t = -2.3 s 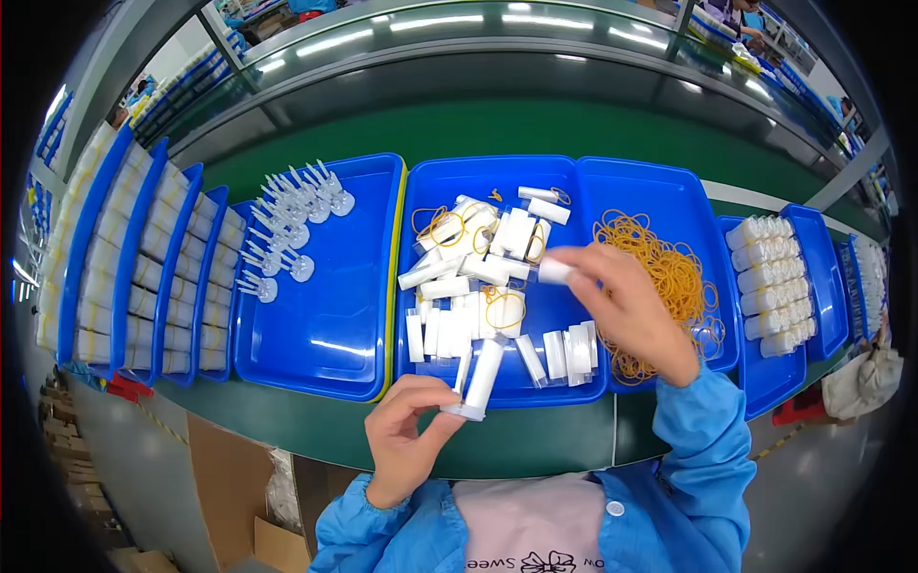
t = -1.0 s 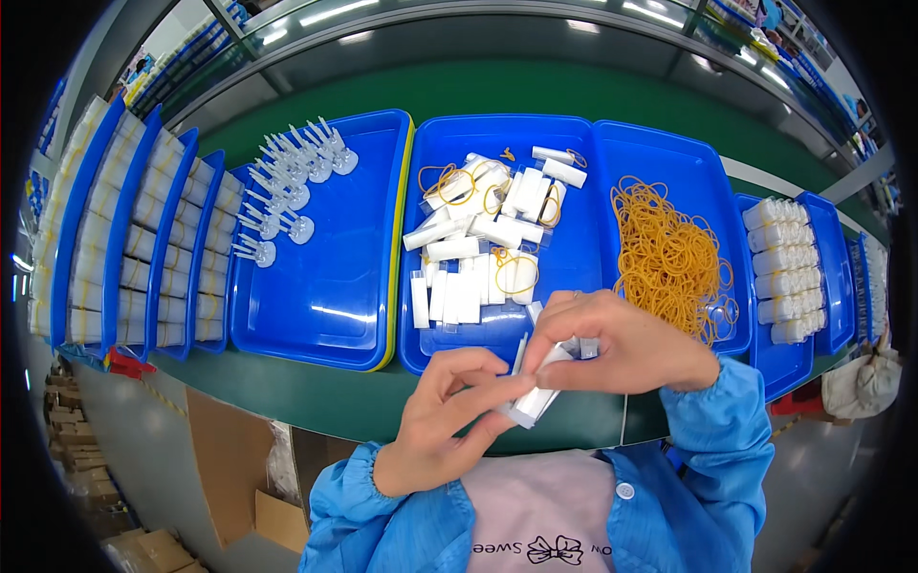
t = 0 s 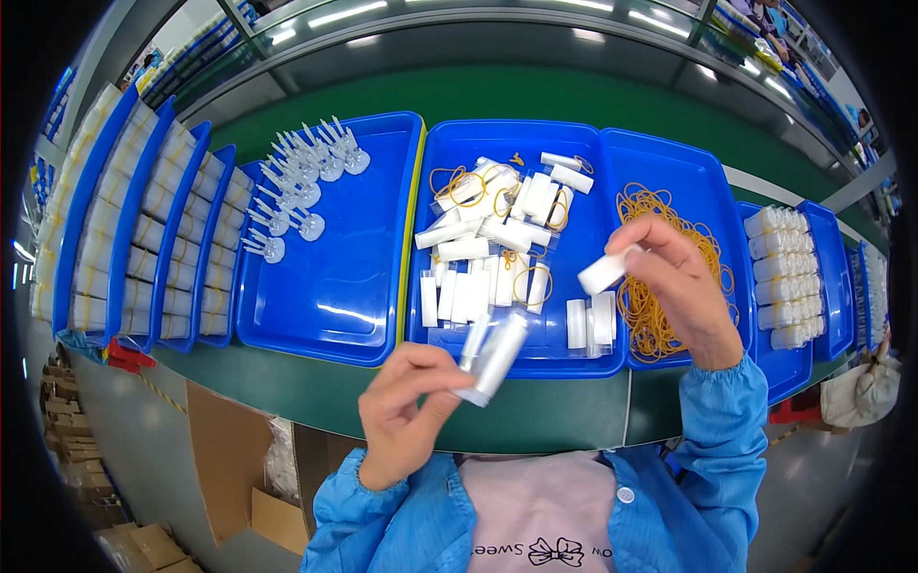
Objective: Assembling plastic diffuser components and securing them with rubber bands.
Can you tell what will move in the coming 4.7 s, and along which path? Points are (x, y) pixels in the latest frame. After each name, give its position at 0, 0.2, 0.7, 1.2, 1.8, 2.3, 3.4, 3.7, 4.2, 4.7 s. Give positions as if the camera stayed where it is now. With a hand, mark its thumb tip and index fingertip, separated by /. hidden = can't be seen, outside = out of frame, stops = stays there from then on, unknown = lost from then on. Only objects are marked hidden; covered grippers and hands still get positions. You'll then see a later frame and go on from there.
white pronged diffuser base: (475, 384) (520, 405) (530, 408) (490, 383) (496, 390) (509, 405) (515, 422) (518, 440) (519, 422) (471, 396)
white tube in clear sleeve: (607, 271) (580, 297) (556, 368) hidden hidden hidden hidden hidden hidden hidden
white tube in clear sleeve: (538, 288) (538, 288) (538, 288) (538, 288) (555, 267) (556, 278) (545, 340) (564, 362) (533, 397) hidden
left hand: (460, 392)/(466, 375) (501, 416)/(517, 399) (514, 432)/(528, 425) (481, 396)/(484, 382) (489, 404)/(495, 385) (506, 420)/(521, 404) (502, 441)/(533, 423) (495, 457)/(534, 446) (526, 431)/(459, 322) (514, 399)/(516, 374)
right hand: (628, 255)/(613, 236) (599, 292)/(581, 246) (572, 370)/(558, 332) (554, 269)/(560, 257) (580, 270)/(594, 261) (579, 245)/(563, 249) (556, 301)/(556, 293) (562, 319)/(560, 310) (536, 372)/(536, 353) (550, 289)/(554, 279)

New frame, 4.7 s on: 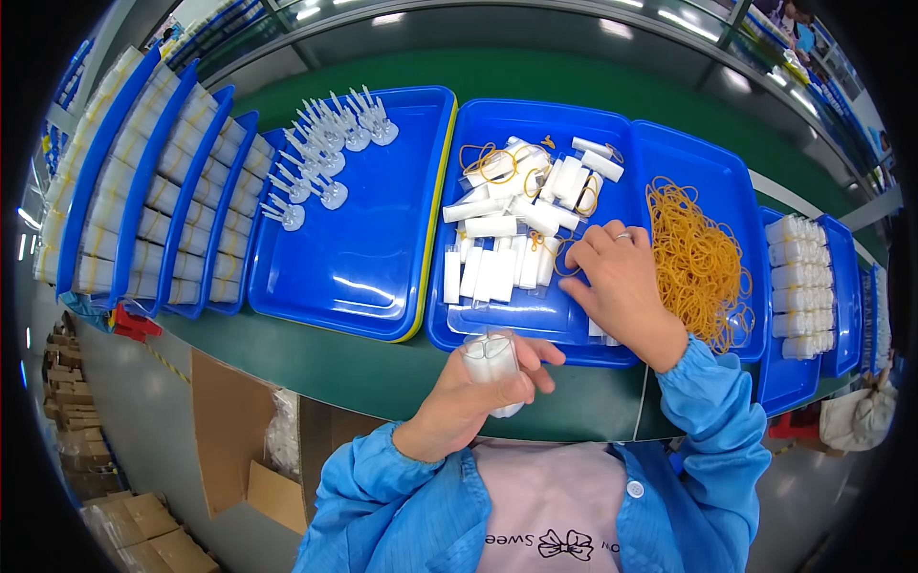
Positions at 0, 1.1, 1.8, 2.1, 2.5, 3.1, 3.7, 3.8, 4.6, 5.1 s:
white pronged diffuser base: (495, 375) (438, 317) (556, 398) (641, 358) (765, 362) (793, 357) (793, 344) stops
white pronged diffuser base: (288, 215) (288, 215) (288, 215) (288, 215) (284, 194) (319, 260) (341, 273) (363, 276) (353, 315) (370, 318)
yellow rubber band: (569, 258) (534, 323) hidden hidden hidden hidden hidden hidden hidden hidden
white tube in clear sleeve: hidden hidden hidden hidden hidden hidden hidden hidden (479, 309) (509, 298)
left hand: (534, 382)/(537, 358) (474, 353)/(474, 288) (560, 396)/(557, 309) (525, 382)/(534, 322) (325, 197)/(319, 177) (306, 270)/(304, 257) (332, 291)/(324, 274) (348, 294)/(341, 278) (352, 330)/(337, 317) (370, 336)/(356, 320)
right hand: (573, 274)/(577, 265) (591, 367)/(599, 346) (553, 420)/(549, 378) (653, 386)/(671, 349) (773, 382)/(797, 352) (789, 364)/(809, 355) (757, 354)/(767, 341) (664, 379)/(672, 348) (491, 318)/(496, 278) (487, 322)/(497, 297)

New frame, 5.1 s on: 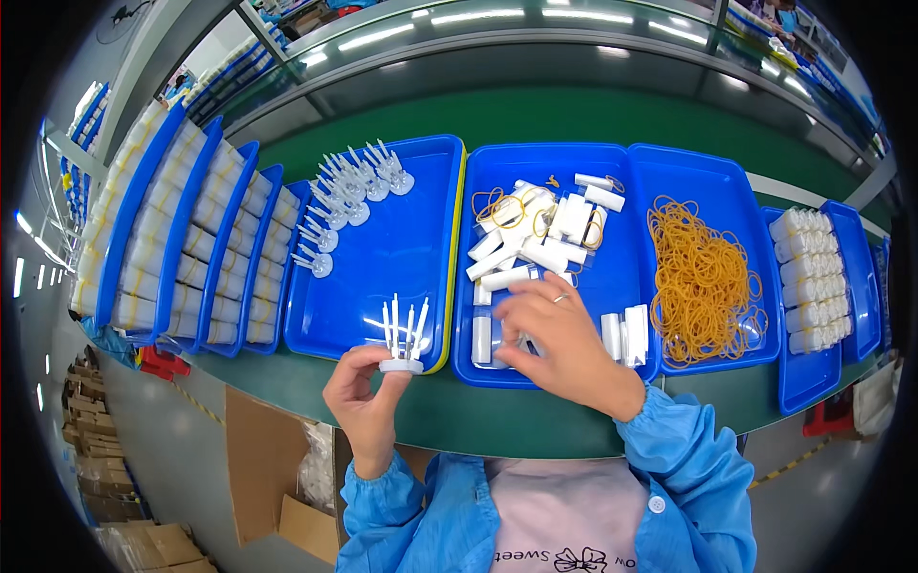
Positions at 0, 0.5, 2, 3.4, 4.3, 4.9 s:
white pronged diffuser base: (402, 350) (507, 387) (517, 390) (411, 341) (496, 379) (501, 384)
white tube in clear sleeve: (526, 326) (558, 309) (545, 369) hidden hidden hidden
white tube in clear sleeve: hidden hidden (590, 286) (418, 309) hidden hidden
white tube in clear sleeve: hidden hidden (510, 337) (506, 330) (520, 278) (526, 293)
left hand: (402, 367)/(389, 352) (498, 402)/(493, 387) (504, 407)/(512, 391) (416, 359)/(403, 344) (504, 398)/(509, 379) (508, 406)/(520, 387)
right hand: (508, 349)/(516, 325) (575, 275)/(569, 267) (611, 255)/(601, 240) (531, 366)/(519, 354) (548, 252)/(520, 227) (531, 273)/(510, 254)

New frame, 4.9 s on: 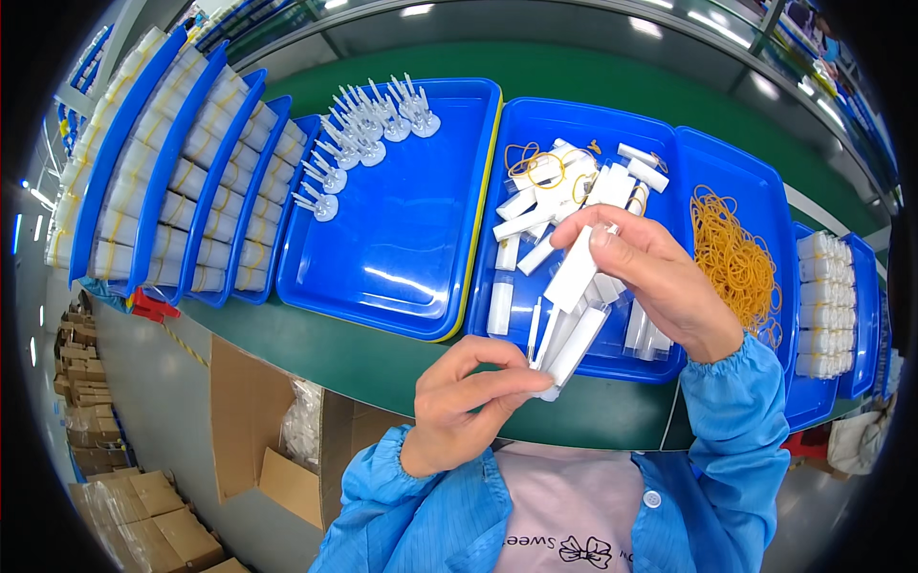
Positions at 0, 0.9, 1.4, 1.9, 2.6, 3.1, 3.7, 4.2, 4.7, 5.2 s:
white pronged diffuser base: (541, 377) (454, 332) (427, 326) (493, 364) (527, 369) (537, 381) (470, 369) (552, 373) (478, 366) (578, 417)
white tube in clear sleeve: (577, 269) (459, 292) hidden hidden hidden hidden hidden hidden hidden hidden
white tube in clear sleeve: (501, 307) (501, 307) (501, 318) (558, 231) (549, 280) (533, 367) hidden hidden hidden hidden
yellow rubber band: hidden hidden hidden (659, 167) (659, 167) (659, 167) (663, 172) (523, 401) (551, 418) hidden
left hand: (528, 391)/(547, 374) (450, 346)/(437, 331) (421, 344)/(410, 323) (475, 372)/(483, 359) (510, 378)/(527, 363) (539, 409)/(513, 312) (530, 398)/(515, 346) (580, 383)/(568, 352) (458, 388)/(543, 322) (582, 400)/(599, 329)
right hand: (583, 246)/(556, 220) (519, 290)/(518, 259) (493, 326)/(504, 292) (570, 205)/(547, 188) (550, 252)/(545, 231) (534, 359)/(523, 325) (649, 192)/(659, 200) (512, 480)/(509, 478) (609, 500)/(589, 490) (580, 433)/(576, 397)

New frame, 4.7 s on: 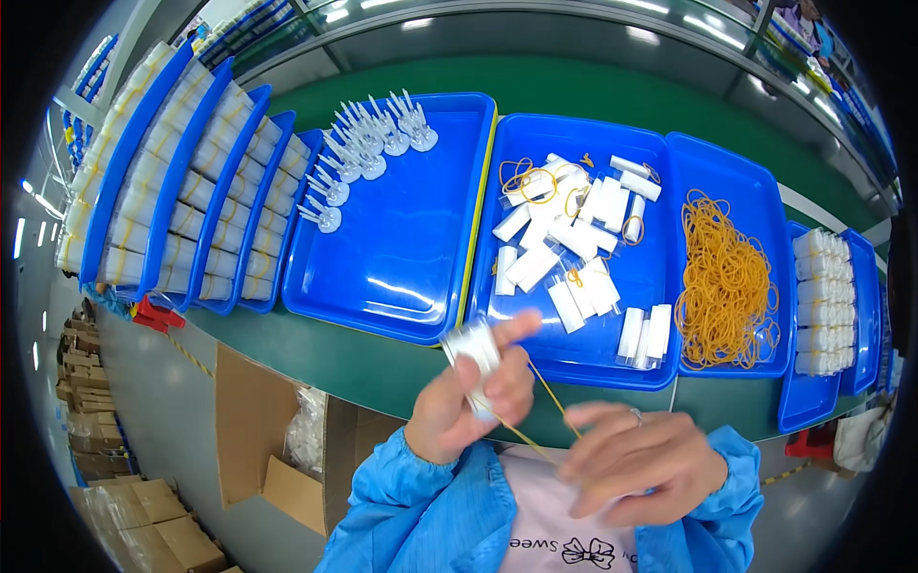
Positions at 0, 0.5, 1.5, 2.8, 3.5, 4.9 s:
white pronged diffuser base: (476, 370) (576, 420) (800, 392) (814, 364) stops
white pronged diffuser base: (324, 218) (324, 218) (308, 201) (272, 214) (460, 300) (635, 422)
left hand: (455, 387)/(538, 326) (580, 403)/(594, 332) (306, 211)/(301, 200) (255, 231)/(257, 211) (430, 312)/(427, 295) (600, 443)/(611, 425)
right hand: (604, 498)/(583, 487) (577, 434)/(572, 399) (806, 407)/(827, 392) (815, 376)/(846, 348) (654, 367)/(643, 326) (726, 319)/(703, 310)

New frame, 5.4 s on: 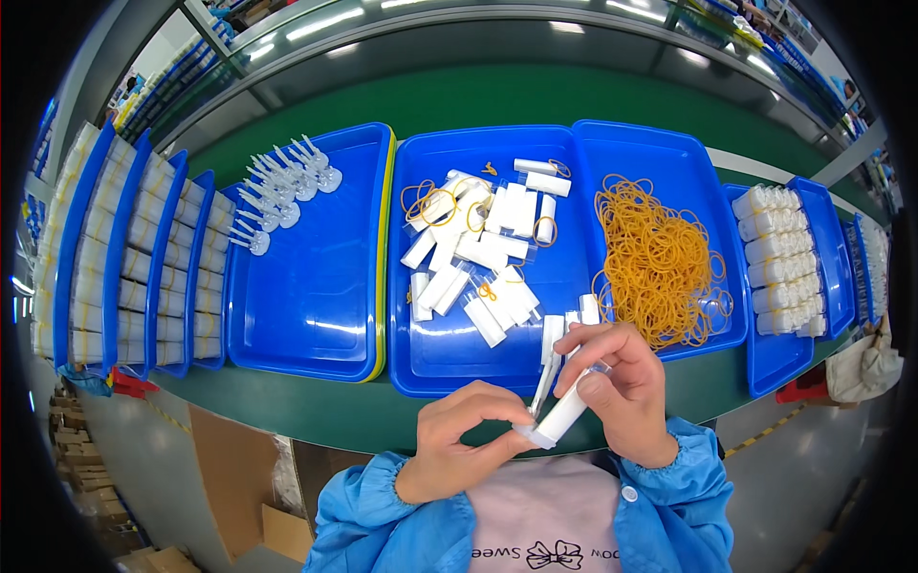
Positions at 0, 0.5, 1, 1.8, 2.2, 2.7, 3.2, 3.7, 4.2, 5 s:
white pronged diffuser base: (541, 423) (439, 373) (500, 406) (514, 411) (502, 391) (486, 394) (532, 404) (504, 382) (479, 388) (522, 404)
white tube in clear sleeve: (567, 408) (439, 344) (525, 380) hidden hidden hidden hidden hidden hidden hidden
white tube in clear sleeve: (552, 338) (560, 325) (570, 309) (555, 351) (521, 365) hidden hidden hidden hidden hidden
white tube in clear sleeve: (572, 324) (572, 324) (572, 324) hidden hidden (583, 318) (565, 322) (516, 347) hidden hidden
white tube in clear sleeve: (590, 311) (590, 311) (590, 311) (590, 311) (590, 311) (590, 311) (590, 311) (590, 311) (569, 271) (537, 364)
left hand: (532, 433)/(524, 413) (444, 398)/(423, 377) (487, 420)/(489, 406) (502, 423)/(513, 410) (491, 404)/(488, 384) (481, 406)/(483, 393) (516, 423)/(537, 409) (490, 391)/(484, 375) (470, 400)/(475, 387) (506, 436)/(530, 419)
right hand: (578, 382)/(575, 365) (559, 366)/(545, 356) (596, 282)/(583, 251) (568, 317)/(546, 291) (555, 343)/(544, 310) (587, 312)/(595, 285) (568, 286)/(567, 272) (572, 328)/(552, 296) (572, 289)/(562, 268) (544, 325)/(538, 314)

